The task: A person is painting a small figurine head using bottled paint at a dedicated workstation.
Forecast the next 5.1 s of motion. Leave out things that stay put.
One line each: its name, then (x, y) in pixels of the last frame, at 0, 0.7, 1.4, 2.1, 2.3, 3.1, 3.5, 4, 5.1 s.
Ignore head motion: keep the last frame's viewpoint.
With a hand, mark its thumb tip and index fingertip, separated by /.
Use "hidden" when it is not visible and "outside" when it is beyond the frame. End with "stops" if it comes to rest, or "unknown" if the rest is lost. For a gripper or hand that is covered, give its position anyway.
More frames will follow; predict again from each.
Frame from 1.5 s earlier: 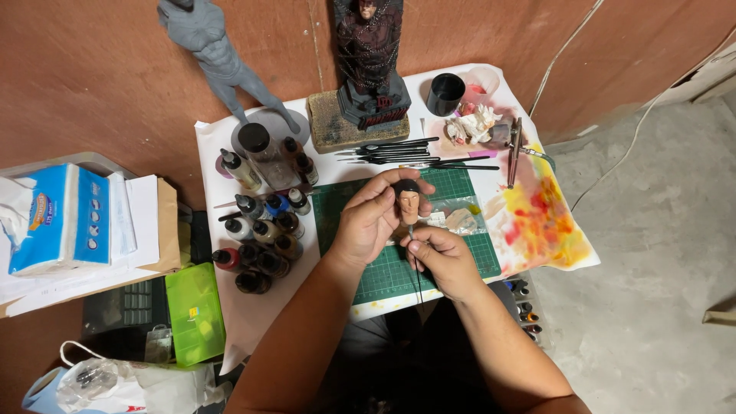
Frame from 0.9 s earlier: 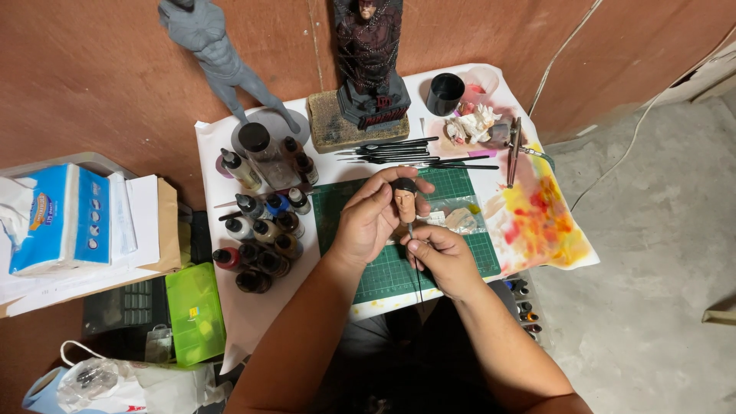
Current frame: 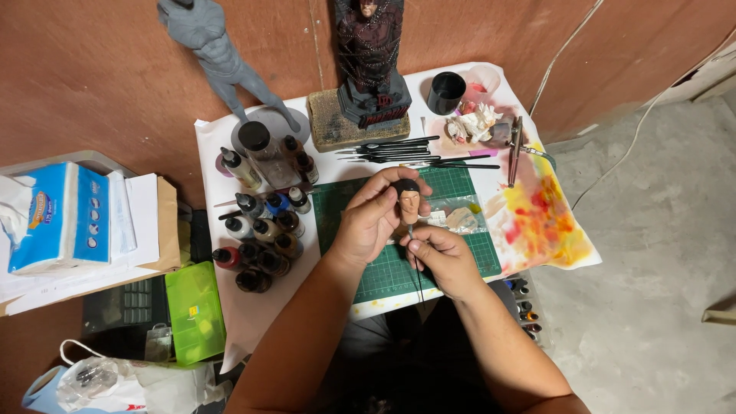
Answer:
black-haired figurine head on a stick: (408, 201) (415, 202) (422, 196) (423, 191) stops
left hand: (392, 190)/(414, 172) (405, 197)/(416, 172) (410, 205)/(418, 167) (425, 212)/(419, 157) (424, 218)/(420, 158) (416, 217)/(419, 159) stops

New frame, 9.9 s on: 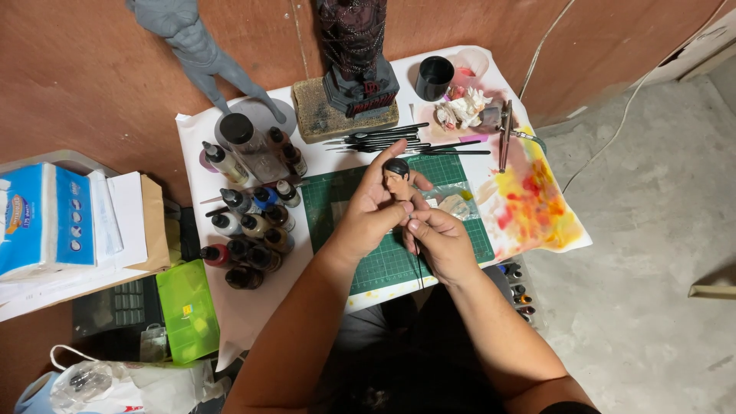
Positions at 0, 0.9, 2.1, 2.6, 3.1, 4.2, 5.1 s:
black-haired figurine head on a stick: (397, 179) (403, 178) (410, 186) (419, 192) (420, 192) (420, 193) (414, 190)
left hand: (411, 210)/(400, 140) (418, 204)/(403, 145) (425, 217)/(416, 155) (430, 221)/(427, 158) (434, 225)/(430, 158) (435, 224)/(429, 160) (421, 218)/(420, 157)
right hand: (410, 221)/(403, 219) (420, 217)/(410, 224) (443, 241)/(446, 226) (430, 247)/(434, 232) (435, 247)/(439, 232) (435, 245)/(437, 230) (437, 256)/(436, 243)

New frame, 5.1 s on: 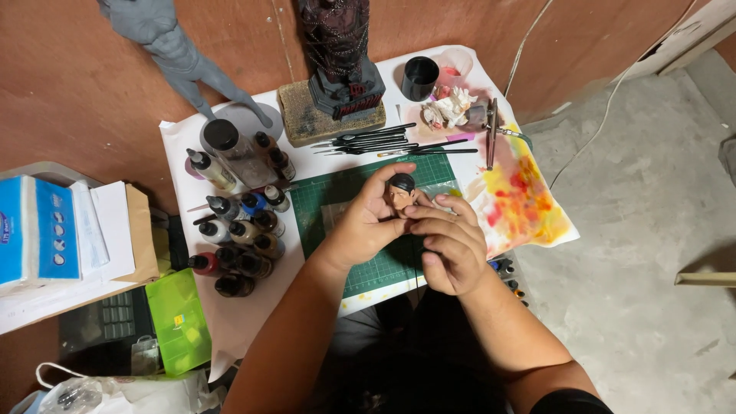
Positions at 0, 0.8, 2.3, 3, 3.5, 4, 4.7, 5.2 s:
black-haired figurine head on a stick: (401, 193) (401, 192) (390, 186) (392, 178) stops
left hand: (410, 221)/(406, 160) (410, 217)/(406, 163) (405, 215)/(396, 148) (405, 205)/(388, 147) (403, 202)/(378, 145) (409, 204)/(382, 147) (400, 197)/(382, 149) (389, 196)/(379, 150)
right hand: (426, 259)/(425, 246) (432, 258)/(429, 244) (408, 240)/(400, 241) (409, 241)/(399, 238) (402, 232)/(392, 232) stops

